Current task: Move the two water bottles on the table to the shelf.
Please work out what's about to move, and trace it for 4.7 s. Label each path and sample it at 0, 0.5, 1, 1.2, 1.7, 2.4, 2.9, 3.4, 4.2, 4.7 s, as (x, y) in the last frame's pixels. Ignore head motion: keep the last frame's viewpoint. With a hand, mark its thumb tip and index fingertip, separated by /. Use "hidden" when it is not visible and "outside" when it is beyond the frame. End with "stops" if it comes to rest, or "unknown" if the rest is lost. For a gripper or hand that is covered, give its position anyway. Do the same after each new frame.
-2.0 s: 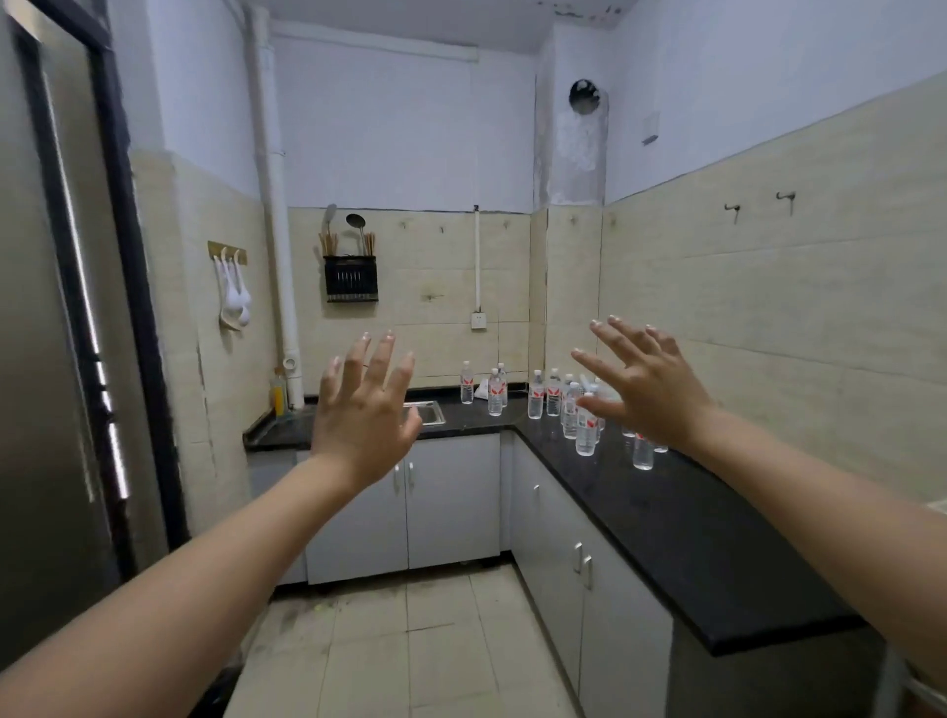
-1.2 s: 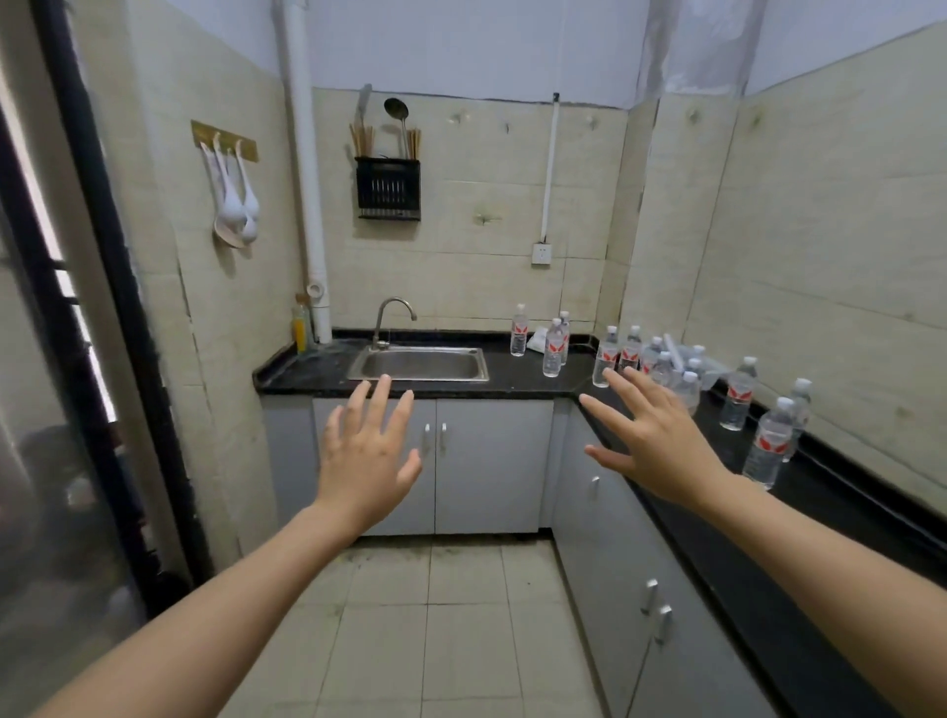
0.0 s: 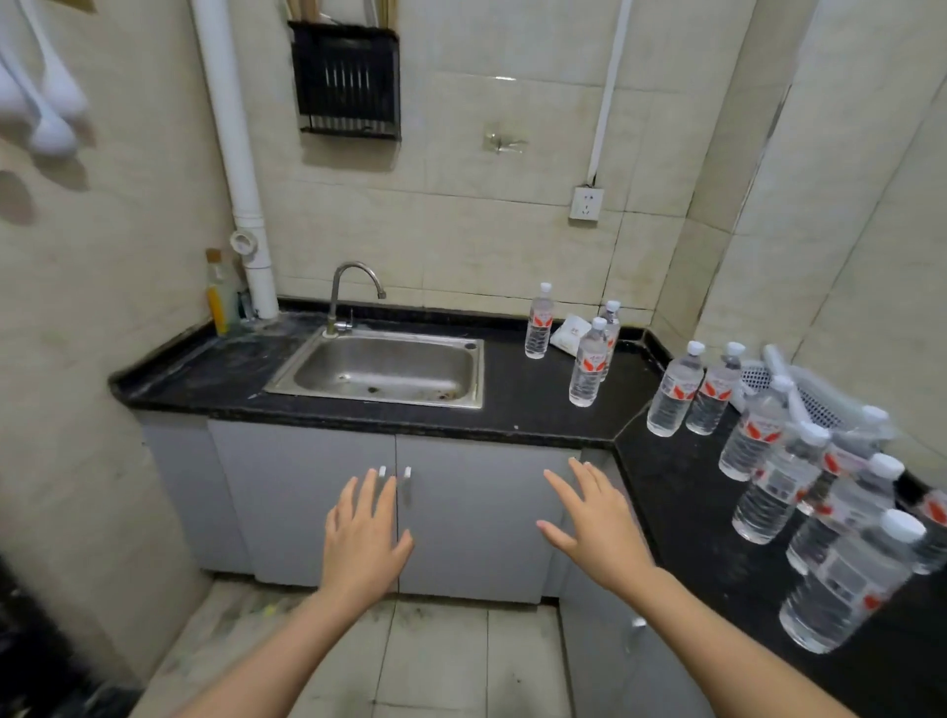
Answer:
clear water bottle with red label: (589, 364) (589, 364) (589, 364) (589, 364) (584, 363) (581, 354) (587, 362) (597, 393) (748, 664) outside
clear water bottle with red label: (539, 321) (539, 321) (539, 321) (539, 321) (539, 321) (540, 321) (543, 333) (540, 364) (662, 464) outside
left hand: (406, 526)/(391, 473) (468, 433)/(456, 404) (506, 382)/(494, 363) (520, 369)/(506, 354) (531, 354)/(520, 341) (554, 318)/(532, 298) (552, 330)/(543, 320) (541, 357)/(549, 353) (634, 456)/(687, 466) outside
right hand: (542, 534)/(554, 517) (539, 432)/(566, 416) (574, 388)/(594, 373) (585, 376)/(610, 365) (570, 359)/(583, 362) (567, 349)/(589, 342) (573, 354)/(597, 351) (578, 382)/(607, 381) (711, 602)/(795, 638) outside

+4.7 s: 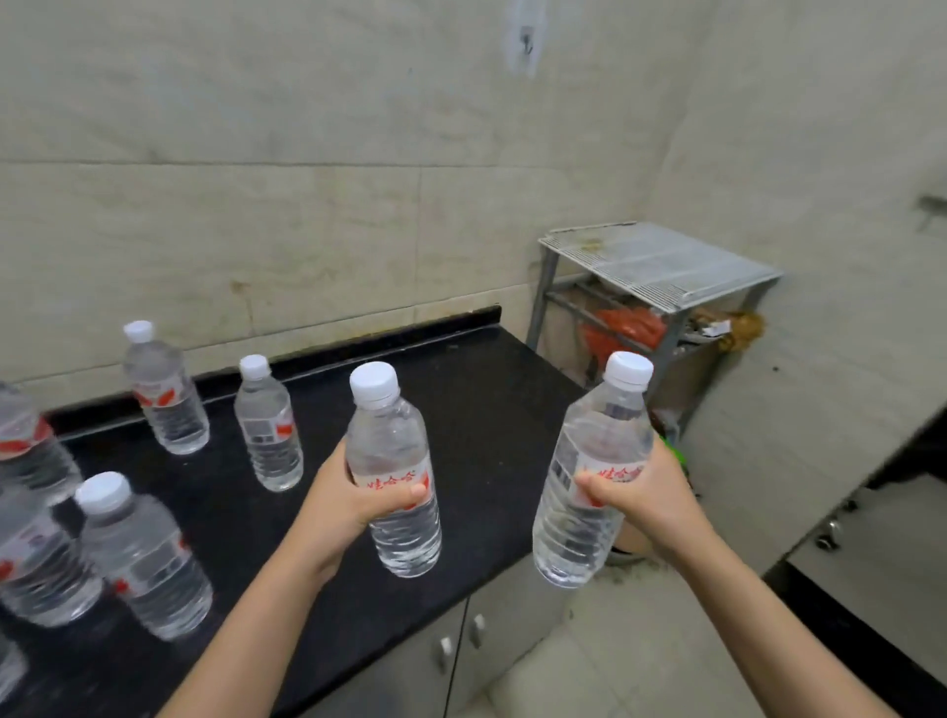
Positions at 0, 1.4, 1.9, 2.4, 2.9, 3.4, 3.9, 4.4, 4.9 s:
clear water bottle with red label: (592, 471) (899, 308) (825, 205) (755, 199) (690, 181) (670, 190) (669, 190) (672, 187) (681, 186)
clear water bottle with red label: (394, 471) (794, 300) (742, 194) (710, 190) (663, 186) (631, 187) (644, 192) stops
left hand: (426, 504)/(411, 441) (834, 307)/(813, 288) (779, 196)/(750, 188) (749, 187)/(707, 185) (694, 189)/(665, 180) (650, 185)/(640, 176) (665, 190)/(647, 182) (663, 194)/(638, 182) (625, 202)/(597, 190)
right hand: (576, 484)/(589, 424) (879, 316)/(905, 286) (818, 209)/(823, 191) (753, 196)/(749, 187) (685, 181)/(691, 170) (664, 192)/(664, 180) stops

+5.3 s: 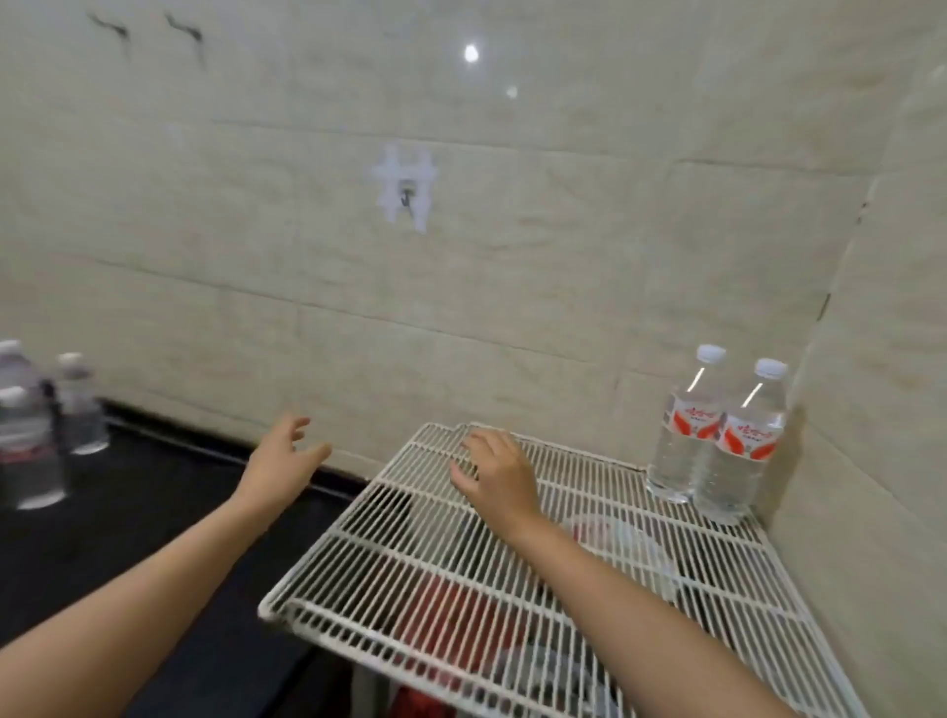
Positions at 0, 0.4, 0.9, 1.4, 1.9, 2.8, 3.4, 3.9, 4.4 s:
left hand: (329, 445)/(310, 420) outside unknown
right hand: (450, 466)/(457, 460) (50, 613)/(86, 562) outside outside outside outside outside outside outside

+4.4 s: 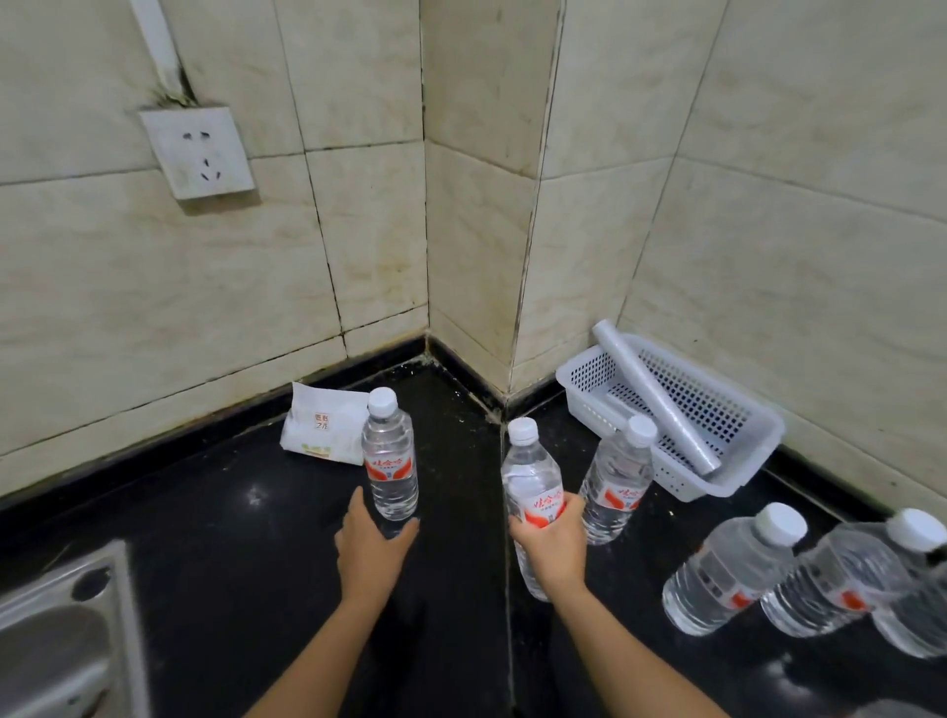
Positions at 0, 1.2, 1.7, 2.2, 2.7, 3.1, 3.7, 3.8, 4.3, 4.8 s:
clear water bottle with red label: (534, 506) outside hidden hidden hidden hidden hidden hidden hidden hidden
clear water bottle with red label: (389, 456) (593, 646) outside hidden hidden hidden hidden hidden hidden hidden
left hand: (417, 521)/(358, 488) (620, 710)/(588, 623) outside unknown
right hand: (504, 523)/(547, 497) outside unknown

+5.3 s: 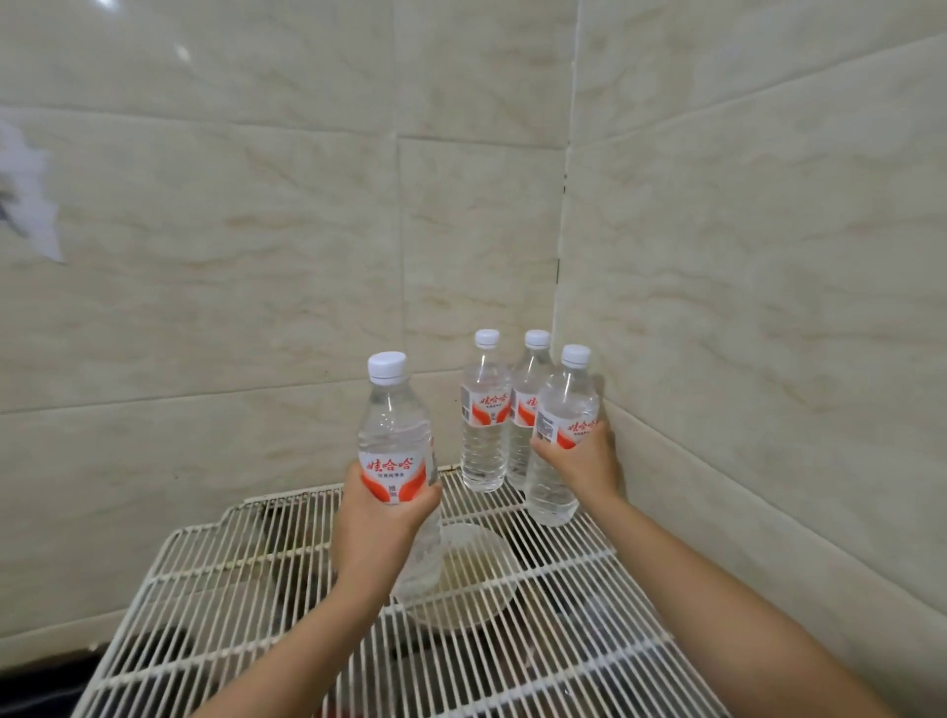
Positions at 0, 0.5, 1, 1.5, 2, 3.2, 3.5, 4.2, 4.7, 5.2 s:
clear water bottle with red label: (398, 474) (501, 443) (508, 437) stops
left hand: (442, 488)/(402, 464) (538, 447)/(490, 434) (558, 450)/(484, 433) (451, 493)/(408, 462) outside/(20, 686) unknown
right hand: (528, 443)/(577, 414) (545, 497)/(559, 461) (552, 502)/(563, 469) (544, 500)/(555, 458) (295, 645)/(294, 562) unknown

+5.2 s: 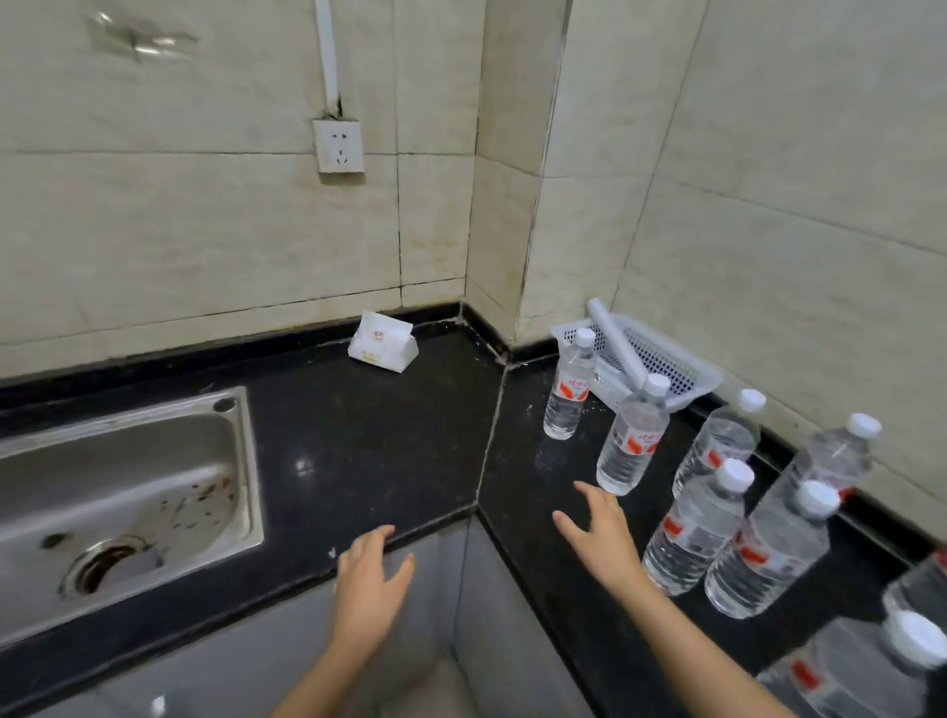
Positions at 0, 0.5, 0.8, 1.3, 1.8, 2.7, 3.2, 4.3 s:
clear water bottle with red label: (632, 435) (636, 431) (635, 437) (631, 428) (598, 470) outside hidden hidden
clear water bottle with red label: (570, 385) (570, 385) (570, 385) (573, 388) (562, 411) outside hidden hidden
left hand: (404, 553)/(385, 524) (511, 443)/(490, 414) (577, 419)/(543, 372) (582, 405)/(572, 380) (564, 429)/(564, 404) outside unknown
right hand: (554, 514)/(575, 481) (606, 438)/(666, 440) (604, 435)/(669, 430) (601, 415)/(649, 432) (565, 463)/(613, 469) outside unknown

